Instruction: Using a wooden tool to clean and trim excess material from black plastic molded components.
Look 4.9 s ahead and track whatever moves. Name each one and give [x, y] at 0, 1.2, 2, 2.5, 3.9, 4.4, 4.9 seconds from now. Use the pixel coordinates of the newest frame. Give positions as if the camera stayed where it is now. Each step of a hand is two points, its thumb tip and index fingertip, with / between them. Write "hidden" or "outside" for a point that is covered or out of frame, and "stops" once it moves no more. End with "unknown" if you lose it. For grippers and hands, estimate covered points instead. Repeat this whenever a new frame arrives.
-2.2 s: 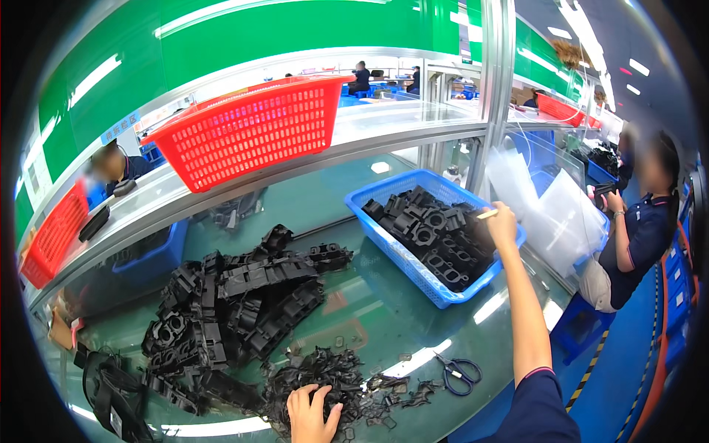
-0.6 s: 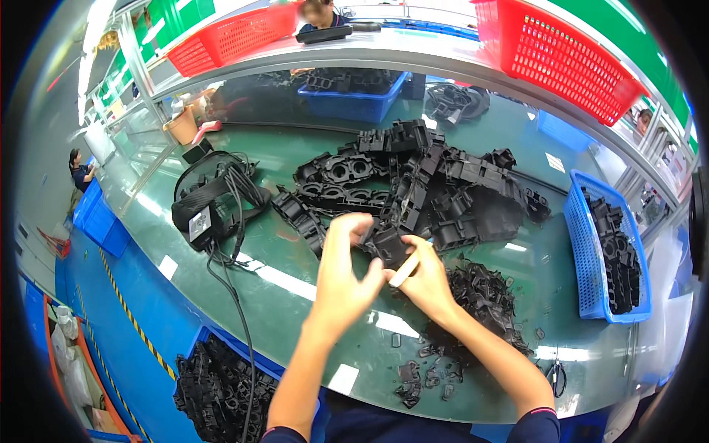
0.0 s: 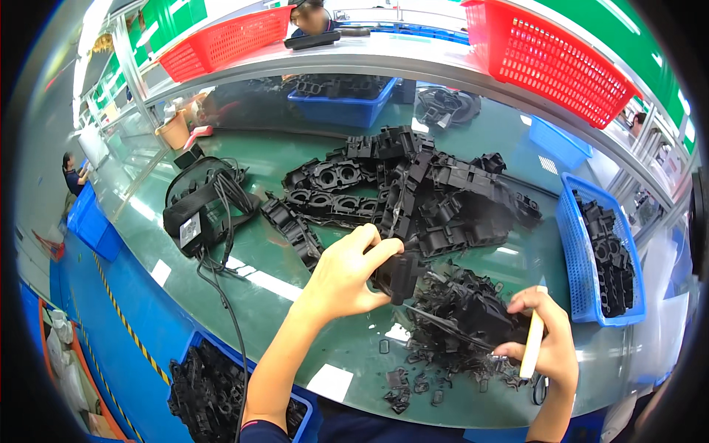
wooden-handled trimming tool: [533, 338] [527, 328] [527, 310] [494, 314] [508, 333] [508, 335] [587, 292]
black two-hole molded component: [403, 277] [440, 275] [464, 302] [463, 300] [462, 298] [460, 296] [457, 302]
left hand: [394, 286]/[397, 249] [411, 271]/[442, 254] [461, 289]/[464, 292] [463, 299]/[461, 291] [462, 297]/[455, 288] [462, 296]/[452, 290] [457, 303]/[448, 291]
right hand: [491, 357]/[515, 311] [484, 350]/[504, 306] [508, 319]/[511, 295] [469, 306]/[486, 283] [482, 315]/[487, 304] [477, 320]/[484, 314] [573, 268]/[568, 267]

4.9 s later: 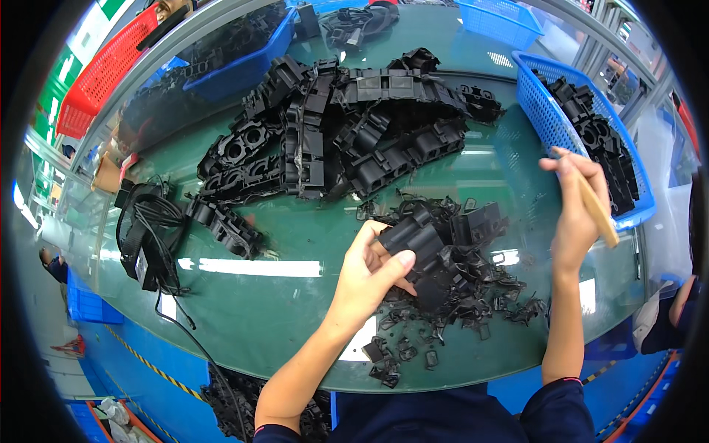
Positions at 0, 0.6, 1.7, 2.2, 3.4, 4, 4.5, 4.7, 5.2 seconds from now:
wooden-handled trimming tool: [589, 199] [490, 281] [553, 227] [469, 268] [515, 262] [469, 271] [513, 255] [513, 257] [493, 257]
black two-hole molded component: [417, 244] [405, 231] [403, 241] [409, 233] [402, 245] [391, 239] [376, 223] [383, 226] [405, 239]
left hand: [410, 250]/[399, 235] [394, 233]/[390, 228] [376, 225]/[383, 209] [416, 251]/[383, 214] [398, 245]/[367, 219] [375, 226]/[366, 220] [339, 206]/[355, 214] [343, 208]/[358, 215] [397, 250]/[378, 201]
right hand: [561, 167]/[555, 167] [442, 274]/[450, 261] [509, 205]/[510, 204] [432, 262]/[445, 229] [461, 235]/[471, 239] [431, 270]/[439, 257] [468, 231]/[472, 233] [467, 237]/[475, 236] [446, 247]/[462, 239]

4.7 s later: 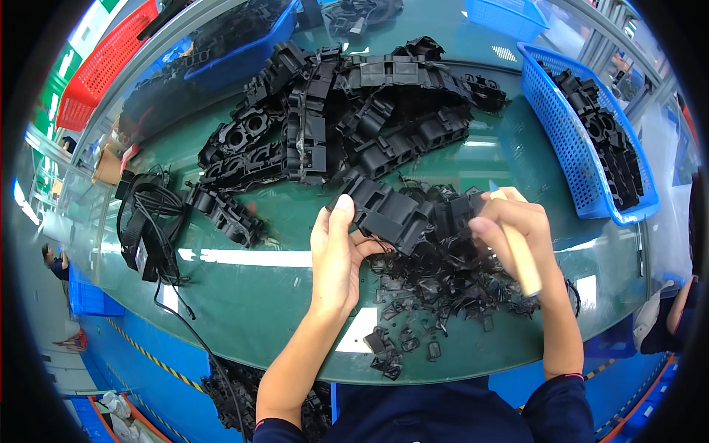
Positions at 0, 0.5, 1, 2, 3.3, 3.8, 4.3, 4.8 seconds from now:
wooden-handled trimming tool: [517, 246] [497, 246] [492, 249] [530, 233] [502, 242] [491, 254] [567, 227] [590, 202]
black two-hole molded component: [384, 213] [408, 226] [407, 238] [408, 240] [409, 233] [416, 256] [376, 238] [329, 230]
left hand: [344, 194]/[359, 202] [399, 236]/[380, 188] [408, 232]/[396, 213] [408, 236]/[388, 214] [407, 241]/[381, 221] [443, 278]/[421, 226] [312, 209]/[383, 198] [284, 197]/[349, 177]
right hand: [470, 225]/[479, 223] [449, 235]/[465, 226] [448, 234]/[464, 228] [485, 217]/[488, 213] [466, 222]/[461, 201] [453, 240]/[454, 237] [545, 202]/[531, 200] [577, 168]/[561, 173]

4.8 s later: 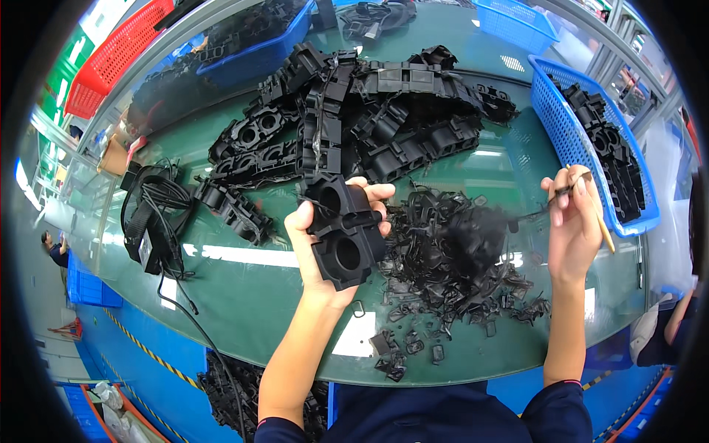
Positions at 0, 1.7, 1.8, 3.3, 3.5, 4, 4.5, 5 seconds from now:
wooden-handled trimming tool: [595, 213] [495, 275] [493, 275] [508, 295] [507, 296] [485, 311] [472, 329] [540, 249]
black two-hole molded component: [342, 230] [421, 248] [423, 250] [416, 244] [416, 244] [416, 247] [414, 250] [423, 255]
black molded piece with trailing flash: [477, 238] hidden hidden [485, 223] [485, 223] [485, 223] [485, 223] hidden
left hand: [299, 196]/[364, 179] [453, 283]/[405, 204] [453, 284]/[407, 206] [435, 264]/[399, 213] [430, 264]/[399, 215] [434, 262]/[403, 223] [442, 270]/[397, 220] [441, 265]/[403, 218]
right hand: [584, 180]/[568, 184] [445, 273]/[463, 249] [447, 268]/[462, 252] [456, 277]/[466, 266] [455, 278]/[463, 268] [447, 274]/[456, 265] [456, 274]/[462, 279] [487, 238]/[494, 237]

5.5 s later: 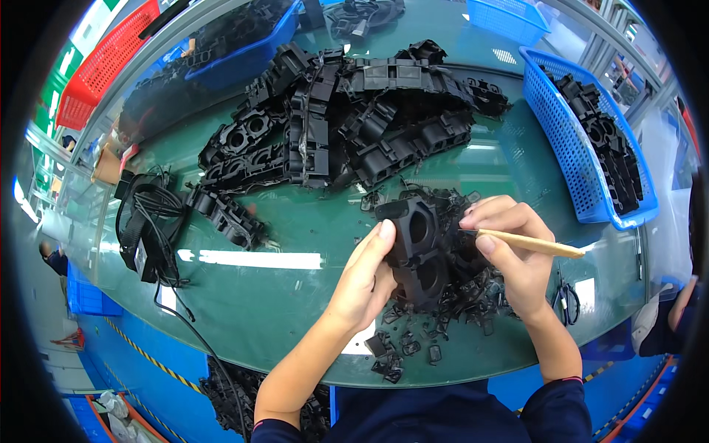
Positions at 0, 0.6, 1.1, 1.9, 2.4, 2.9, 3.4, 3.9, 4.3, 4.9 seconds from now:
wooden-handled trimming tool: [525, 241] [501, 277] [517, 294] [511, 265] [511, 273] [510, 275] [511, 285] [501, 291] [499, 293] [558, 239]
black two-hole molded component: [419, 253] [401, 239] [416, 254] [419, 242] [424, 242] [423, 242] [420, 248] [414, 248] [414, 249] [430, 271]
left hand: [376, 214]/[416, 216] [375, 218]/[406, 214] [409, 237]/[391, 223] [432, 271]/[398, 199] [437, 276]/[403, 199] [437, 278]/[400, 201] [434, 287]/[394, 202] [437, 290]/[392, 206] [439, 291]/[394, 211] [446, 296]/[407, 230]
right hand: [477, 238]/[483, 230] [446, 275]/[451, 260] [478, 249]/[470, 227] [475, 239]/[485, 228] [466, 254]/[478, 236] [466, 255]/[479, 238] [462, 264]/[475, 244] [452, 271]/[466, 253] [450, 272]/[467, 255] [511, 218]/[512, 215]

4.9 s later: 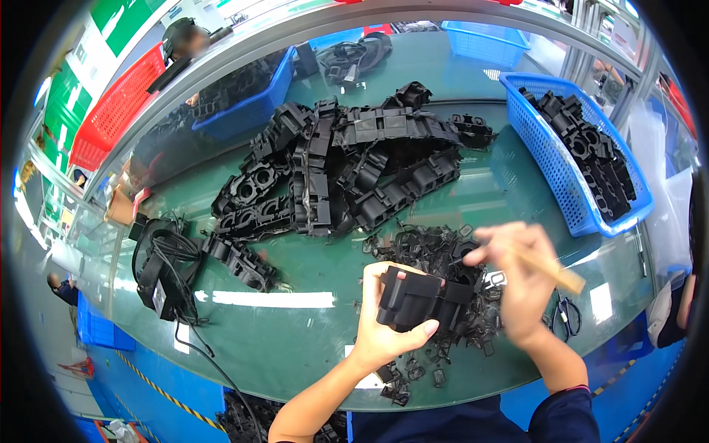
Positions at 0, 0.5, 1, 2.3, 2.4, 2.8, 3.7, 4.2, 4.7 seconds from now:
wooden-handled trimming tool: [537, 261] [499, 303] [515, 254] [510, 308] [534, 296] [497, 301] [515, 294] [528, 300] [506, 322]
black two-hole molded component: [423, 302] [409, 286] [417, 290] [389, 287] [391, 287] [405, 289] [392, 293] [408, 299] [411, 300]
left hand: [440, 323]/[401, 268] [429, 317]/[386, 254] [440, 319]/[390, 267] [346, 306]/[400, 244] [347, 304]/[403, 244] [375, 312]/[409, 246] [321, 287]/[413, 257] [347, 279]/[427, 268] [362, 284]/[431, 269]
right hand: [491, 249]/[493, 246] [449, 299]/[457, 285] [483, 250]/[477, 243] [459, 303]/[468, 284] [479, 282]/[479, 262] [452, 286]/[457, 277] [487, 274]/[469, 267] [487, 279]/[502, 256] [456, 304]/[471, 286]

